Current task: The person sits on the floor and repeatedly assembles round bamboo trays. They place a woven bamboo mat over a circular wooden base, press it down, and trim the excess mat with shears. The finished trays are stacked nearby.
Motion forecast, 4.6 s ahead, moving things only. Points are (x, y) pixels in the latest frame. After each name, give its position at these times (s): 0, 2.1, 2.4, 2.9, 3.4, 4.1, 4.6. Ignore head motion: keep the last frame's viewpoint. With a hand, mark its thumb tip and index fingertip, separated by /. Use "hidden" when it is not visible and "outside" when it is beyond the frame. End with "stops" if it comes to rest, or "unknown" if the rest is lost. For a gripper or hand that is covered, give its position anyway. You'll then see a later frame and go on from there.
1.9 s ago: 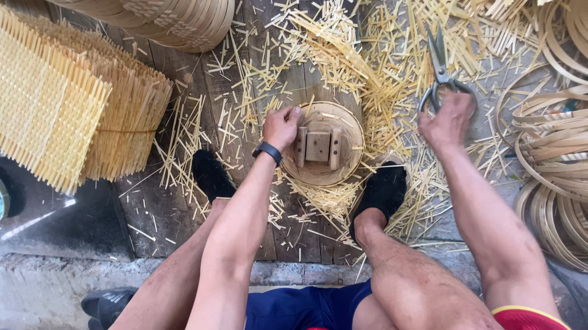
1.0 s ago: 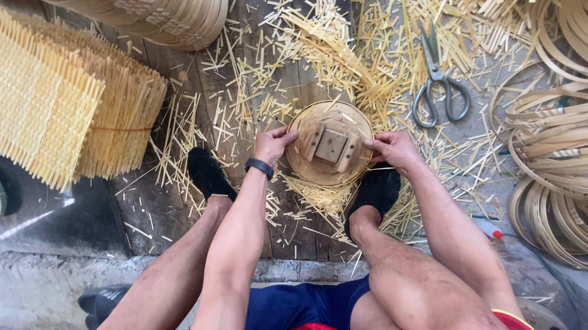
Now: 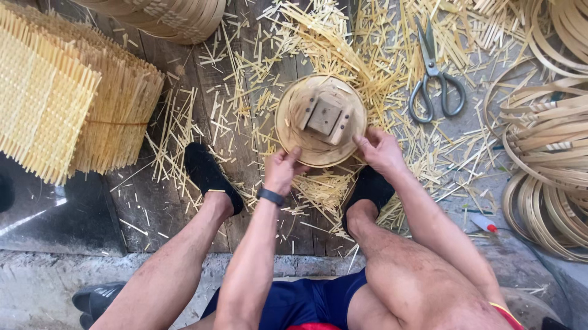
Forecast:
round wooden base with block handle: (322, 120) (436, 117) (439, 113) (435, 112) (333, 115) (327, 105) (327, 105)
round woven bamboo tray: (322, 122) outside hidden hidden hidden hidden hidden
woven bamboo mat: (37, 101) (37, 101) (37, 101) (37, 101) (37, 101) outside (43, 95)
left hand: (298, 146)/(299, 148) outside outside outside (287, 112)/(280, 99) (31, 121)/(33, 115) (117, 129)/(74, 106)
right hand: (353, 138)/(358, 134) (418, 123)/(465, 101) (419, 120)/(466, 97) (428, 116)/(465, 96) (357, 108)/(353, 108) (380, 121)/(371, 127) (381, 122)/(372, 128)

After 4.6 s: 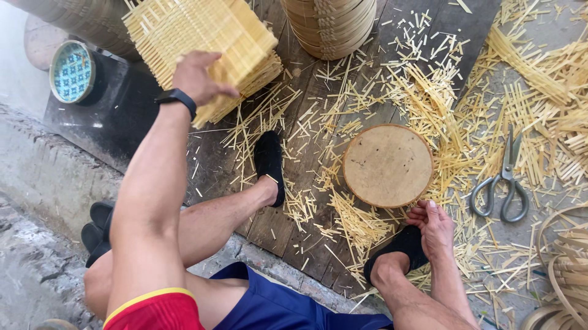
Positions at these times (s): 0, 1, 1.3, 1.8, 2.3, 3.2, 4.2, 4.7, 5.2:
woven bamboo mat: (198, 41) (211, 52) (397, 164) (389, 160) (396, 170) stops
thin bamboo hoop: hidden hidden hidden hidden hidden outside (439, 194) (422, 196) (382, 178)
right hand: (431, 203)/(419, 203) (452, 199)/(436, 197) (472, 192)/(446, 178) (424, 182)/(432, 177) outside outside (560, 199)/(540, 190) (513, 179)/(499, 197) (425, 192)/(433, 190)

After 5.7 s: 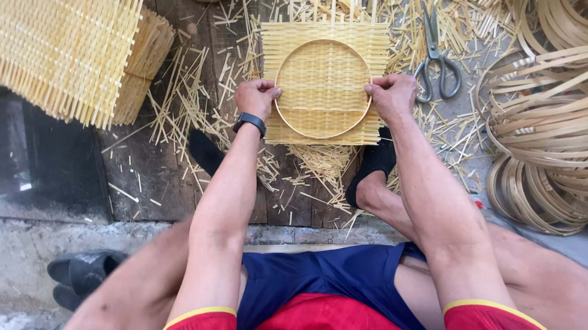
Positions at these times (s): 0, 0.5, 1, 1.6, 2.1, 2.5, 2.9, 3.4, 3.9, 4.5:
large metal shears: (434, 55) (434, 55) (434, 55) (434, 55) (434, 55) (434, 55) (434, 55) (434, 55) (434, 55) (415, 99)
round wooden base with block handle: hidden hidden hidden hidden hidden hidden hidden hidden (327, 97) (316, 103)
woven bamboo mat: (323, 82) (323, 82) (323, 82) (331, 85) (328, 82) (323, 103) (327, 102) (325, 110) (327, 102) (317, 102)
thin bamboo hoop: (323, 89) (328, 92) (327, 96) (330, 92) (326, 91) (323, 103) (327, 102) (325, 110) (326, 101) (316, 103)
left hand: (278, 90)/(272, 84) (282, 92)/(277, 88) (286, 91)/(281, 85) (328, 46)/(327, 41) (324, 40)/(321, 40) (323, 47)/(315, 57) (307, 44)/(301, 42) (301, 57)/(301, 71) (310, 142)/(316, 131) (333, 113)/(292, 73)
right hand: (368, 86)/(373, 82) (373, 88)/(378, 85) (366, 96)/(378, 85) (304, 138)/(302, 107) (309, 120)/(312, 88) (342, 49)/(346, 75) (318, 36)/(330, 57) (336, 34)/(341, 48) (430, 122)/(437, 121) (403, 125)/(411, 120)

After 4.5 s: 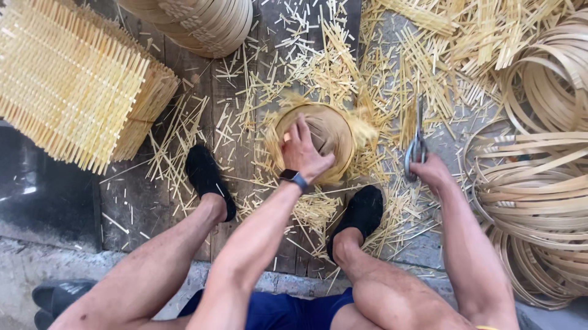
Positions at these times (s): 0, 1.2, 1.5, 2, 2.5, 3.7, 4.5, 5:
large metal shears: (418, 142) (378, 139) (375, 132) (386, 133) (401, 144) (377, 137) (366, 133) (374, 132)
round wooden base with block handle: (316, 140) (320, 143) (325, 143) (323, 147) (324, 149) (315, 153) stops
woven bamboo mat: (316, 140) (319, 143) (324, 143) (322, 147) (323, 149) (315, 153) stops
thin bamboo hoop: (316, 140) (319, 143) (325, 143) (322, 147) (323, 149) (315, 153) stops
left hand: (332, 151)/(295, 111) (343, 158)/(323, 118) (339, 165)/(335, 121) (338, 170)/(339, 126) (352, 154)/(324, 117) (330, 177)/(334, 137) (335, 178)/(324, 130) (340, 168)/(320, 127)
right hand: (406, 165)/(415, 161) (390, 148)/(403, 144) (386, 145)/(404, 140) (404, 139)/(413, 141) (397, 158)/(424, 145) (387, 139)/(396, 132) (382, 146)/(394, 134) (388, 138)/(403, 138)

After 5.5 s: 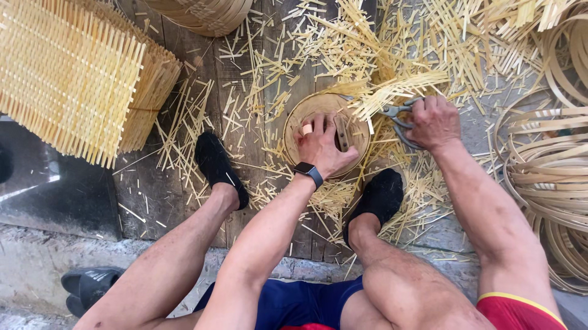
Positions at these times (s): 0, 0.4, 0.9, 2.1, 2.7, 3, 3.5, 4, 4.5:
large metal shears: (390, 111) (393, 112) (435, 83) (462, 78) stops
round wooden base with block handle: (327, 135) (328, 139) (328, 140) (331, 144) (334, 132) (333, 125) (352, 109) (416, 121) (433, 132)
woven bamboo mat: (327, 135) (328, 139) (329, 140) (331, 144) (334, 132) (333, 125) (345, 102) (315, 112) (313, 93)
thin bamboo hoop: (327, 135) (328, 139) (329, 140) (331, 144) (334, 132) (333, 125) (345, 102) (315, 112) (313, 93)
left hand: (353, 151)/(333, 115) (344, 168)/(345, 126) (344, 144)/(347, 112) (297, 132)/(290, 127) (308, 155)/(312, 156) (306, 149)/(308, 152) (330, 115)/(329, 99) (282, 83)/(281, 100) (333, 133)/(338, 119)
right hand: (401, 116)/(421, 112) (401, 121)/(420, 110) (427, 116)/(449, 110) (394, 136)/(400, 127) (362, 154)/(359, 155) (359, 148)/(363, 147) (347, 127)/(357, 115) (419, 127)/(433, 126) (415, 137)/(453, 128)

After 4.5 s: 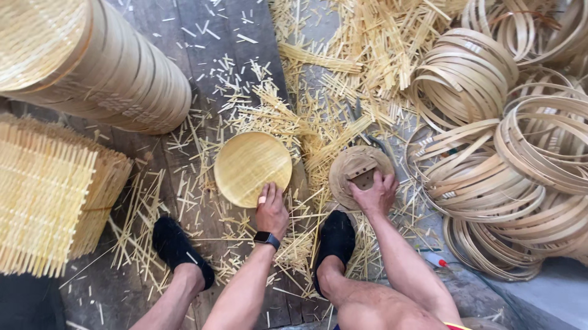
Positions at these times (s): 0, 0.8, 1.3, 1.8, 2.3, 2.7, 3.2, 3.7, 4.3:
round wooden base with block handle: (362, 178) (375, 176) (378, 173) (305, 168) (284, 173) (286, 167) hidden hidden hidden
woven bamboo mat: (253, 170) outside (17, 68) hidden hidden hidden hidden hidden hidden
thin bamboo hoop: (253, 170) outside (17, 68) hidden hidden hidden hidden hidden hidden
woven bamboo mat: (37, 202) (37, 202) (37, 202) (37, 202) (37, 202) outside (244, 195) (267, 182) (266, 184)
left hand: (279, 199)/(280, 187) (30, 86)/(44, 71) (36, 87)/(49, 68) (258, 171)/(263, 169) (159, 188)/(130, 181) (52, 205)/(36, 199) (262, 242)/(265, 226) (233, 198)/(221, 188) (214, 197)/(202, 192)
right hand: (349, 186)/(375, 172) (362, 185)/(390, 169) (365, 182)/(393, 166) (344, 165)/(326, 163) (316, 185)/(315, 190) (328, 187)/(323, 191) (333, 171)/(315, 175) (305, 186)/(309, 174) (448, 146)/(471, 136)

